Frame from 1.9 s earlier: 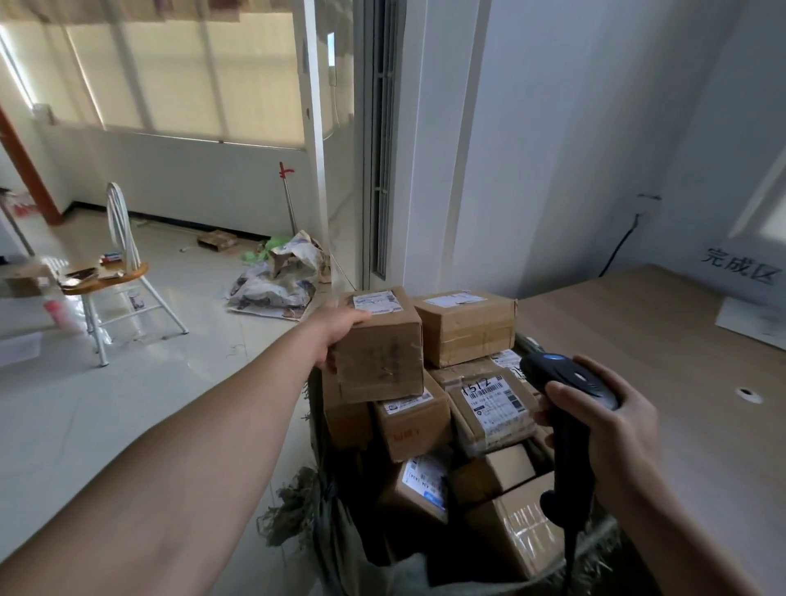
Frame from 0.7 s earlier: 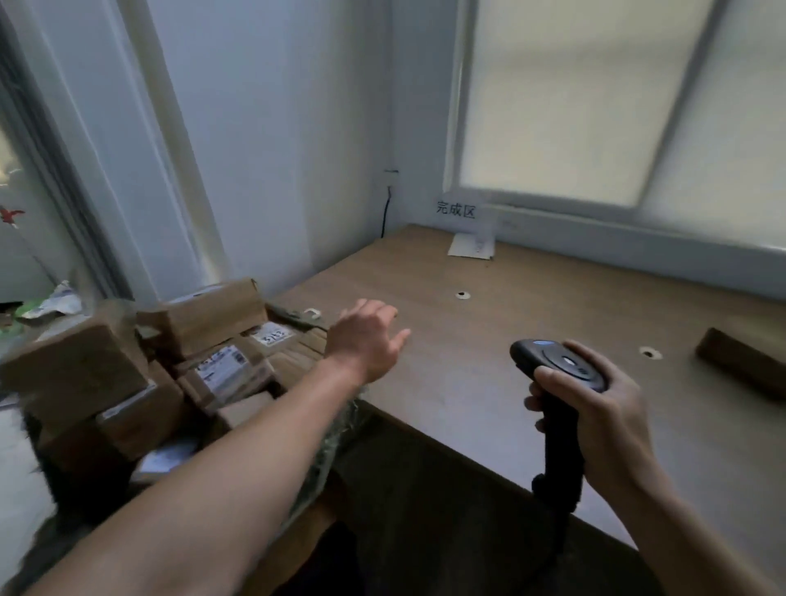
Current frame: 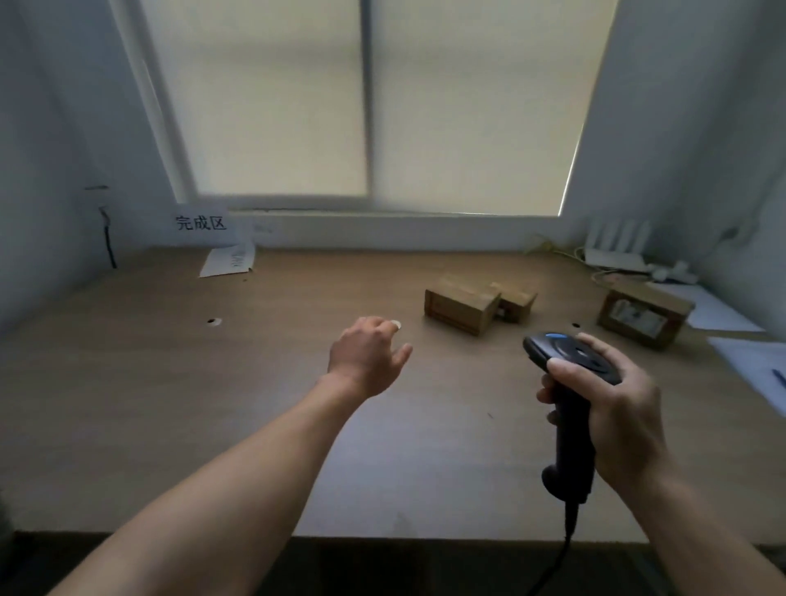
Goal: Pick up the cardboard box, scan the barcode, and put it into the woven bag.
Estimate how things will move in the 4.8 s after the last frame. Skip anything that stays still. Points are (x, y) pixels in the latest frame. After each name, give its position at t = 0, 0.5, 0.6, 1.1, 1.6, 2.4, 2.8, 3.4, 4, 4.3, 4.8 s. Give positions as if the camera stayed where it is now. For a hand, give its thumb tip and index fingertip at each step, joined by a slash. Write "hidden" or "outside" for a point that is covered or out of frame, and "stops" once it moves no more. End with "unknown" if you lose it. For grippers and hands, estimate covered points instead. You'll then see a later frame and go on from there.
black barcode scanner: (572, 403) (545, 301) (540, 294) (542, 293) (558, 325) (531, 360) (490, 360) (418, 337) (337, 357) (267, 379) (65, 438)
flat cardboard box with red stripe and handwritten label: (462, 304) (462, 304) (462, 304) (463, 304) (462, 359) (405, 403) (384, 395) (334, 328) (183, 352) (110, 380) outside
left hand: (409, 342)/(396, 326) (465, 285)/(448, 276) (474, 286)/(457, 274) (494, 293)/(479, 281) (495, 351)/(486, 345) (404, 384)/(412, 355) (391, 401)/(380, 362) (316, 349)/(297, 314) (123, 376)/(132, 311) (16, 420)/(35, 342) outside
right hand: (547, 363)/(565, 331) (534, 282)/(552, 267) (531, 278)/(545, 263) (534, 283)/(545, 271) (548, 303)/(567, 299) (514, 335)/(530, 325) (472, 335)/(491, 322) (397, 326)/(408, 297) (320, 384)/(306, 322) (244, 421)/(233, 342) (8, 502)/(33, 388)

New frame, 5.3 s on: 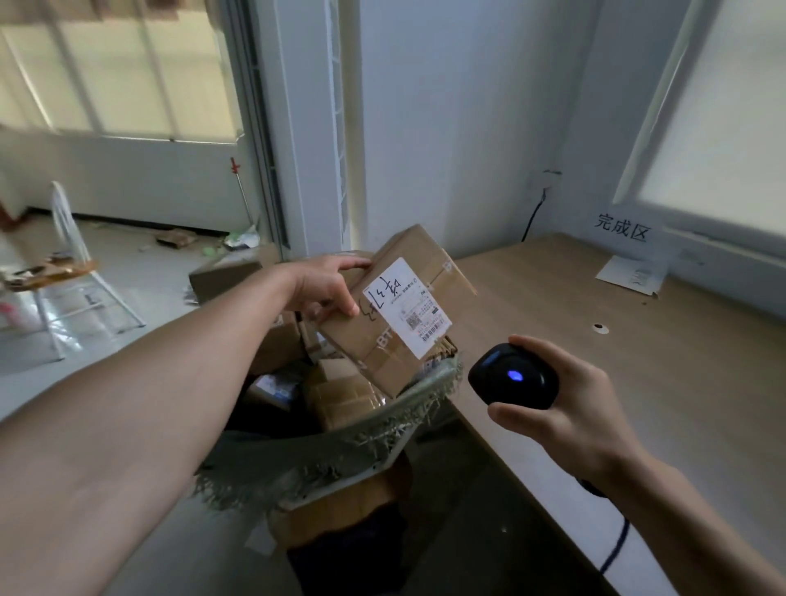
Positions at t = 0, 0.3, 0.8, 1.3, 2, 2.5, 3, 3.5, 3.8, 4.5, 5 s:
black barcode scanner: (523, 387) (509, 373) (528, 388) (529, 393) (525, 391) (590, 415) (675, 472) (476, 411) (354, 340) (310, 301) (312, 300)
plain cardboard box with white label: (227, 273) (227, 273) (227, 273) (227, 273) (227, 273) (227, 273) (227, 273) (227, 273) (223, 290) (237, 293) (248, 288)
flat cardboard box with red stripe and handwritten label: (397, 310) (371, 306) (389, 315) (415, 312) (408, 324) stops
left hand: (350, 315)/(376, 266) (326, 316)/(344, 262) (365, 326)/(354, 324) (400, 318)/(390, 312) (379, 310)/(362, 313) (433, 306)/(421, 294) (446, 348)/(424, 333) (253, 309)/(221, 299) (215, 274)/(176, 263) (247, 266)/(209, 266) (251, 247)/(235, 258)
right hand: (487, 413)/(505, 336) (475, 400)/(493, 313) (495, 381)/(516, 322) (498, 389)/(519, 339) (495, 384)/(519, 339) (557, 405)/(584, 356) (651, 474)/(638, 386) (435, 419)/(461, 339) (323, 342)/(354, 291) (282, 296)/(315, 265) (282, 297)/(318, 266)

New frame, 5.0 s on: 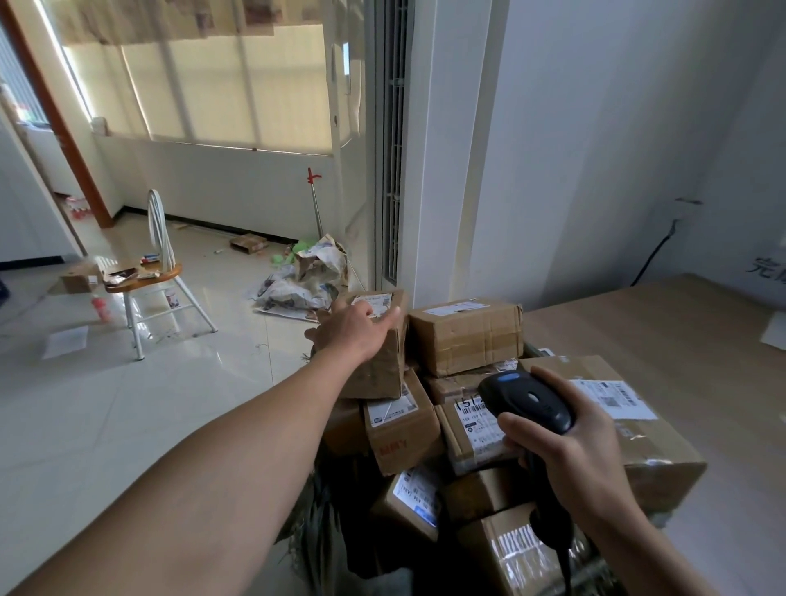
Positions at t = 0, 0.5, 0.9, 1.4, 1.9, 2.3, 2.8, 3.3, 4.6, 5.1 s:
black barcode scanner: (533, 430) (542, 438) (667, 513) hidden hidden hidden hidden hidden hidden hidden
plain cardboard box with white label: (371, 344) (372, 344) (352, 340) stops
left hand: (397, 307)/(367, 314) (390, 304)/(368, 306) (462, 336)/(436, 332) outside/(783, 474) unknown
right hand: (499, 428)/(521, 365) (508, 432)/(531, 368) (610, 505)/(643, 413) outside unknown

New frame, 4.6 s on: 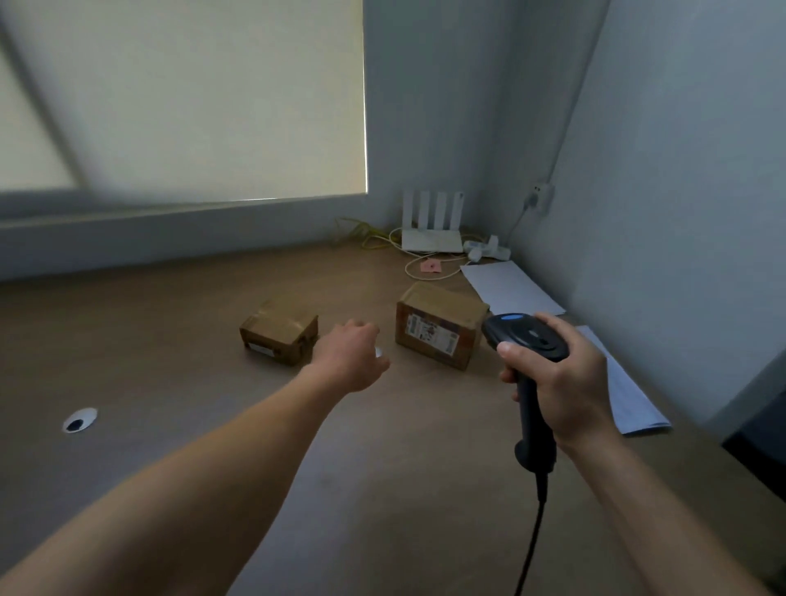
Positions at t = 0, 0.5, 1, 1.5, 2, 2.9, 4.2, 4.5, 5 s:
black barcode scanner: (528, 375) (564, 317) (554, 326) (479, 388) (303, 588) outside hidden hidden hidden
cardboard box with colored tape: (441, 324) (449, 318) (429, 338) (300, 468) outside outside hidden hidden hidden
left hand: (390, 354)/(375, 332) (453, 319)/(471, 289) (456, 345)/(458, 304) (345, 444)/(309, 395) outside/(100, 573) outside unknown
right hand: (499, 343)/(518, 321) (548, 299)/(543, 290) (539, 309)/(536, 299) (453, 373)/(463, 337) (245, 582)/(291, 485) outside unknown

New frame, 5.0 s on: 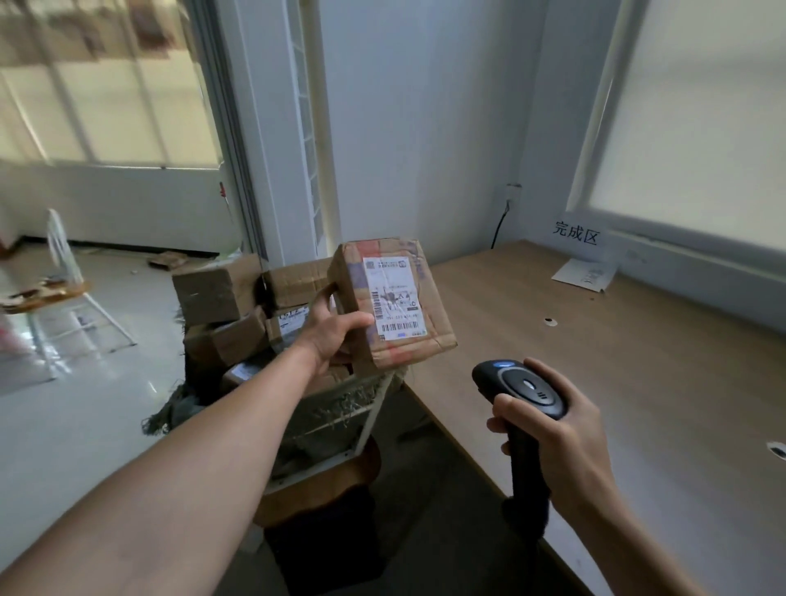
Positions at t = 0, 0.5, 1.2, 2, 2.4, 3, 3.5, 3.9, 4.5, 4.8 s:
black barcode scanner: (523, 430) (459, 362) (420, 342) (501, 386) outside hidden outside outside outside outside
cardboard box with colored tape: (392, 305) (346, 263) (343, 274) stops
left hand: (377, 314)/(358, 287) (324, 249)/(329, 259) (323, 255)/(325, 262) (364, 254)/(359, 249) (567, 340)/(557, 320) outside outside outside outside outside
right hand: (486, 404)/(517, 356) (434, 342)/(466, 309) (396, 322)/(431, 297) (478, 361)/(513, 329) (757, 498)/outside unknown

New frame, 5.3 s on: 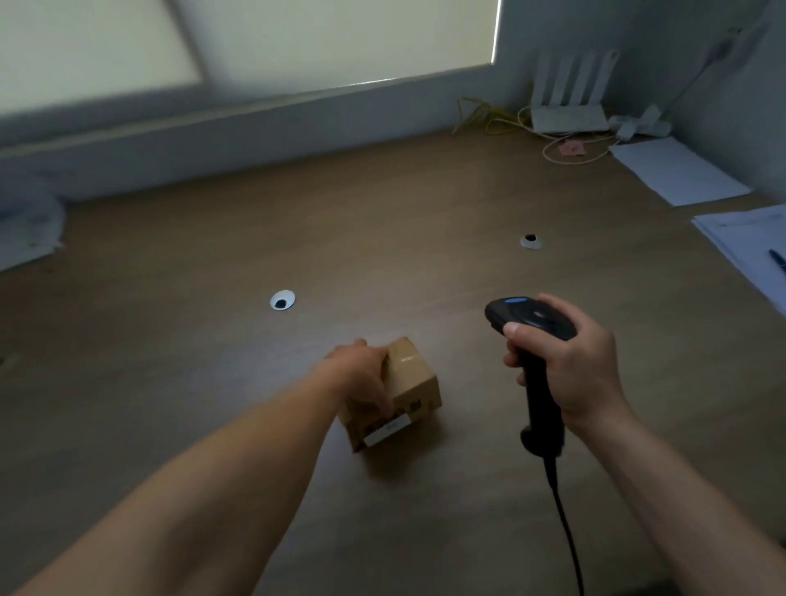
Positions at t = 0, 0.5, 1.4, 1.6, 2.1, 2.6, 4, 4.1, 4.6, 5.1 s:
black barcode scanner: (536, 360) (458, 542) outside outside hidden hidden hidden hidden hidden hidden
small cardboard box: (391, 393) (286, 451) (119, 429) (15, 524) outside hidden hidden hidden hidden hidden
left hand: (393, 410)/(386, 358) (249, 461)/(253, 439) (49, 537)/(24, 442) outside unknown
right hand: (506, 327)/(531, 292) (399, 514)/(446, 427) outside/(143, 521) outside unknown

